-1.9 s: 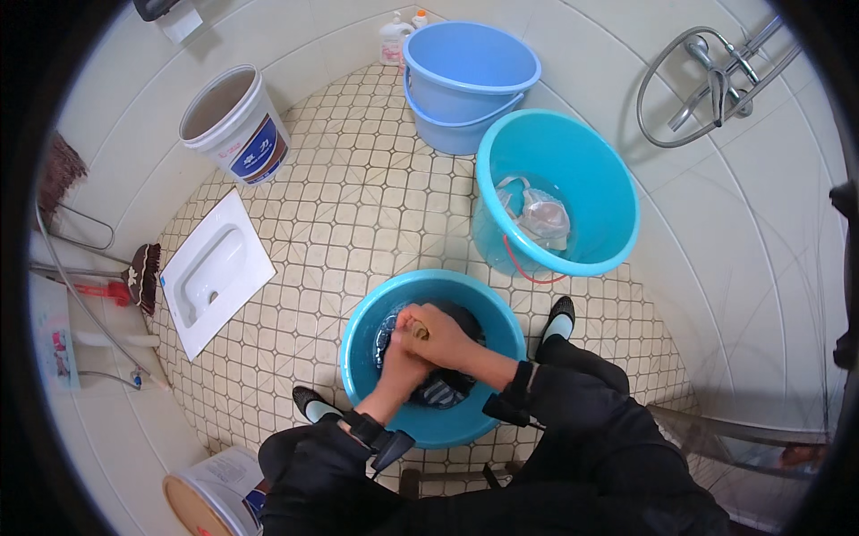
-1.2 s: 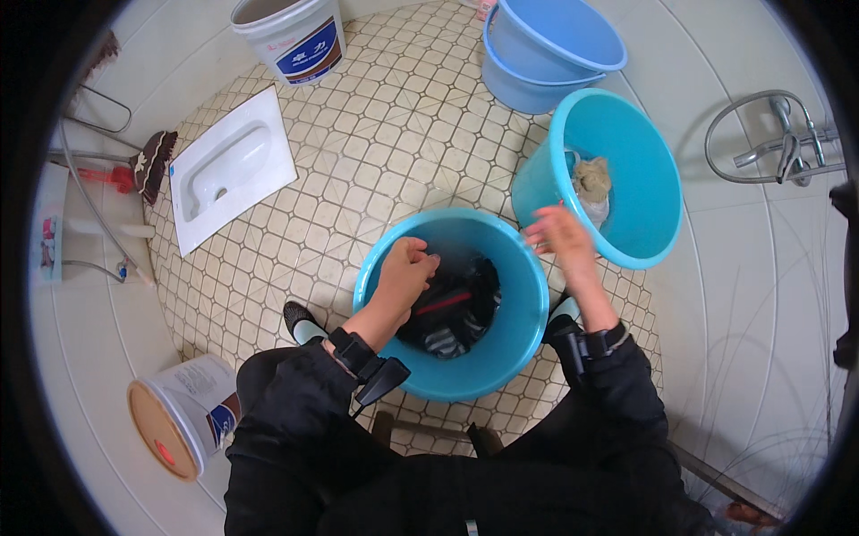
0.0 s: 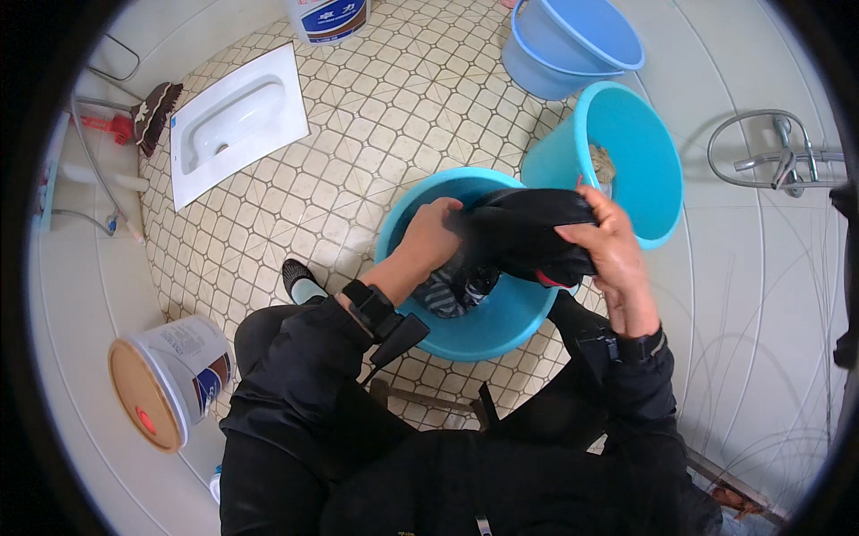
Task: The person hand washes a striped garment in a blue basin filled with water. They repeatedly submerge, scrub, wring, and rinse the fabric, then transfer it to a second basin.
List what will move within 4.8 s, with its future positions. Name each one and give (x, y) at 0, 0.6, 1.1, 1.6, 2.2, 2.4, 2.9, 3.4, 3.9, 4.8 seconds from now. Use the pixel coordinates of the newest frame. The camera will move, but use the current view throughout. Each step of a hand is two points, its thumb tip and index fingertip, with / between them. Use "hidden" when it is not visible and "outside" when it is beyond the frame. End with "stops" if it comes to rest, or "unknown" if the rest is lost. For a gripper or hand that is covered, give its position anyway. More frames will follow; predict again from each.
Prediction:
black garment with red trim: (526, 234) (482, 236) (522, 233) stops
black and white striped garment: (447, 295) (463, 290) (448, 292) (474, 274) (492, 225) (492, 237) (485, 226) (489, 229) (493, 231) (449, 193)
left hand: (458, 242)/(458, 213) (458, 314)/(462, 295) (425, 312)/(425, 298) (474, 262)/(482, 258) (448, 189)/(457, 179) (452, 227)/(452, 220) (424, 189)/(427, 179) (418, 162)/(438, 176) (479, 232)/(482, 206) (454, 164)/(460, 143)
right hand: (560, 230)/(560, 205) (504, 228)/(501, 213) (534, 240)/(526, 234) (503, 288)/(494, 243) (526, 239)/(520, 222) (532, 240)/(523, 211) (527, 222)/(521, 206) (560, 198)/(542, 192) (535, 214)/(519, 190) (499, 236)/(496, 235)

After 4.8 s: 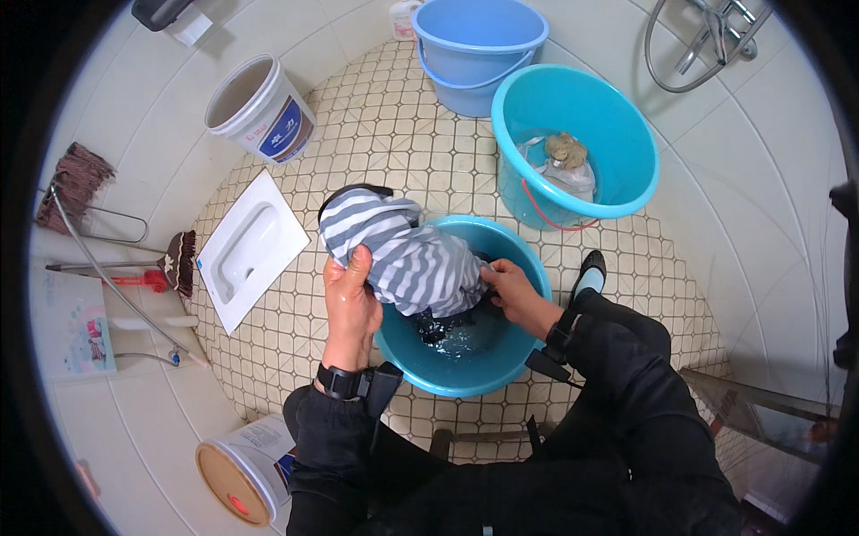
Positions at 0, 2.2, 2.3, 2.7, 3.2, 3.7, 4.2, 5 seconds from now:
black and white striped garment: (403, 257) (430, 268) (432, 266) (424, 272) (453, 290) (469, 270) (444, 312) (432, 302)
left hand: (361, 246)/(367, 224) (382, 264)/(415, 250) (379, 263)/(414, 248) (389, 263)/(418, 249) (412, 274)/(427, 278) (458, 305)/(451, 283) (377, 273)/(413, 270) (379, 279)/(397, 261)
right hand: (483, 269)/(480, 269) (464, 321)/(479, 316) (459, 337)/(473, 330) (479, 314)/(491, 297) (492, 268)/(479, 255) (474, 243)/(461, 248) (474, 274)/(478, 256) (480, 282)/(477, 289)

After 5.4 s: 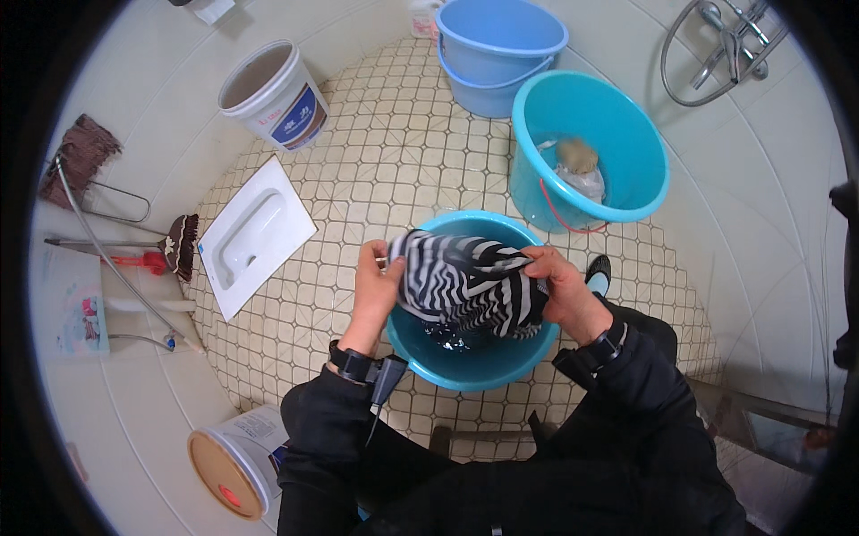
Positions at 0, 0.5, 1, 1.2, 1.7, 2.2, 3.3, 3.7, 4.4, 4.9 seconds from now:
black and white striped garment: (467, 281) (487, 305) (454, 293) (452, 289) (435, 288) (458, 319) (471, 312) (469, 304) stops
left hand: (395, 257)/(387, 246) (470, 284)/(478, 279) (388, 258)/(390, 275) (392, 260)/(394, 275) (377, 278)/(369, 267) (440, 327)/(446, 312) (412, 309)/(424, 306) (396, 289)/(394, 285) (407, 280)/(395, 284) (411, 294)/(406, 296)
right hand: (530, 270)/(511, 257) (490, 308)/(519, 311) (516, 266)/(521, 268) (493, 266)/(493, 261) (464, 363)/(480, 354) (487, 386)/(504, 376) (521, 310)/(541, 301) (532, 270)/(544, 273) (520, 291)/(536, 281) (512, 257)/(520, 270)

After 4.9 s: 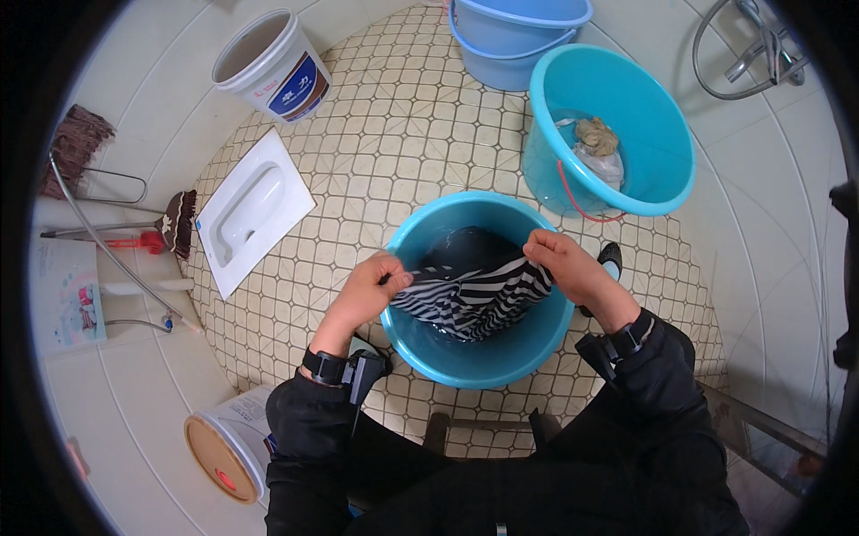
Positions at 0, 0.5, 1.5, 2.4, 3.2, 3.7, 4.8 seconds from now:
black and white striped garment: (470, 297) (456, 294) (483, 287) (464, 284) (473, 293) (472, 319) (474, 307)
left hand: (410, 282)/(404, 284) (409, 257)/(394, 260) (425, 234)/(448, 256) (424, 238)/(417, 244) (457, 266)/(446, 255) (460, 259)/(454, 256) (441, 251)/(444, 258)
right hand: (523, 248)/(531, 263) (488, 264)/(485, 255) (433, 283)/(444, 286) (493, 251)/(499, 238) (476, 247)/(484, 240) (460, 258)/(464, 253) (499, 260)/(501, 258)

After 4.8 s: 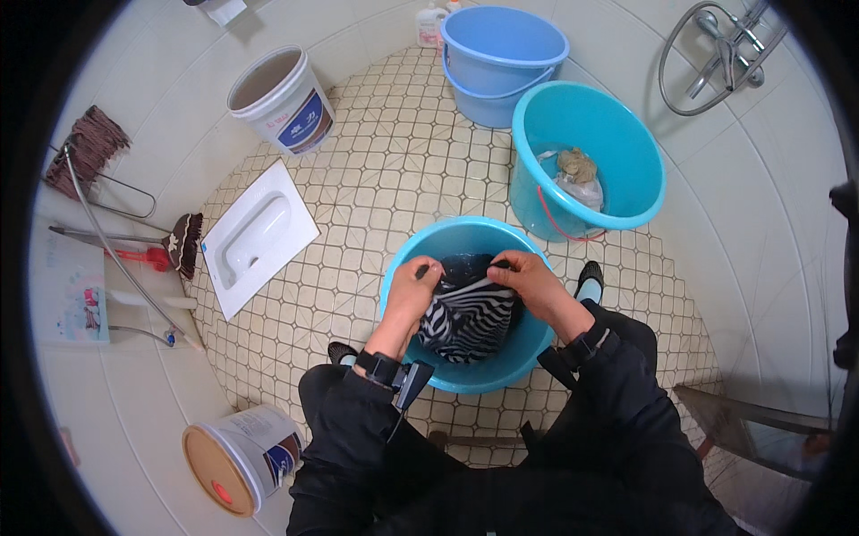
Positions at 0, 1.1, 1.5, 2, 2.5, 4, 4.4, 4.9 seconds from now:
black and white striped garment: (467, 316) (485, 312) (472, 316) (462, 301) (463, 325) (478, 305) (485, 311) (451, 296)
left hand: (437, 267)/(440, 273) (439, 257)/(455, 270) (465, 288)/(465, 286) (434, 263)/(434, 257) (438, 264)/(461, 270) (427, 250)/(446, 263) (440, 253)/(463, 263) (408, 250)/(411, 251)
right hand: (488, 274)/(490, 272) (423, 284)/(429, 278) (466, 238)/(460, 266) (472, 252)/(470, 259) (436, 283)/(443, 284) (422, 315)/(422, 305) (426, 307)/(431, 292) (488, 225)/(480, 245)

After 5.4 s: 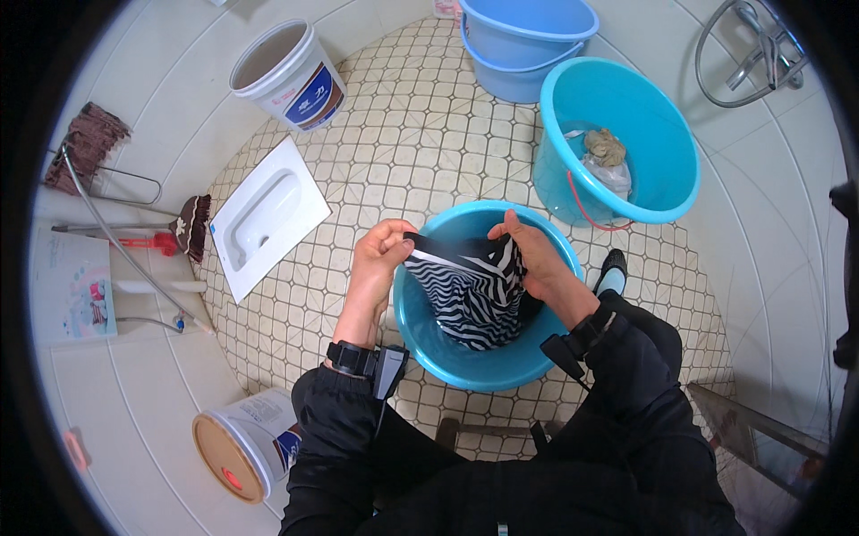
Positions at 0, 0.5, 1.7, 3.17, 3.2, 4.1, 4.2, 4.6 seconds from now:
black and white striped garment: (470, 291) (479, 303) (493, 296) (477, 273) (475, 272) (478, 281) (479, 314) (478, 295)
left hand: (412, 245)/(415, 231) (452, 260)/(450, 231) (442, 268)/(466, 273) (382, 237)/(396, 236) (381, 236)/(395, 236) (436, 246)/(459, 247) (447, 248)/(471, 250) (470, 299)/(460, 293)
right hand: (509, 212)/(496, 237) (470, 269)/(466, 225) (432, 303)/(442, 299) (546, 183)/(534, 204) (541, 184)/(529, 205) (433, 302)/(427, 290) (447, 263)/(454, 262) (466, 236)/(477, 216)

